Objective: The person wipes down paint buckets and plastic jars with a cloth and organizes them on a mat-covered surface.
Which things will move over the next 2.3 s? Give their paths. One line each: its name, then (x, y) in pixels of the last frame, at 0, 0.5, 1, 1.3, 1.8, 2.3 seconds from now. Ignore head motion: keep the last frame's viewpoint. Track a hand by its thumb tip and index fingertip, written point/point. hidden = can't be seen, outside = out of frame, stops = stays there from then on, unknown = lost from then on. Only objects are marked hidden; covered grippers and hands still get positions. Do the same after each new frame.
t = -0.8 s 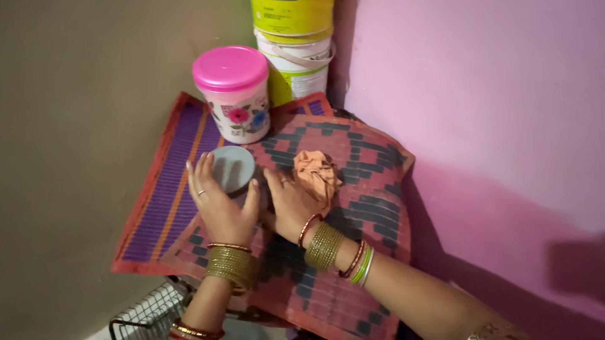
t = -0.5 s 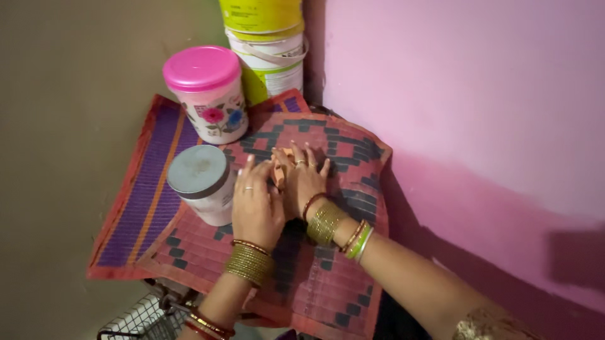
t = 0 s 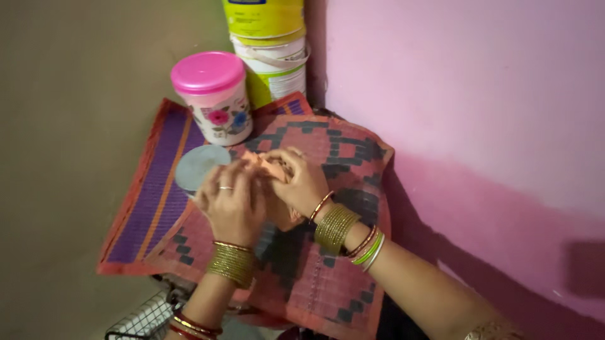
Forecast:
small plastic jar with grey lid: (205, 176) (199, 179) (189, 164) (173, 180) (181, 176) (172, 164)
orange cloth: (273, 183) (239, 171) (177, 189) (231, 156) (212, 193) (170, 185)
left hand: (257, 178)/(251, 165) (240, 189)/(189, 153) (239, 187)/(208, 155) (240, 196)/(189, 155) (234, 194)/(191, 154) (192, 157)/(190, 147)
right hand: (271, 177)/(269, 156) (232, 165)/(233, 144) (201, 194)/(179, 186) (227, 153)/(225, 148) (216, 190)/(200, 193) (175, 207)/(177, 171)

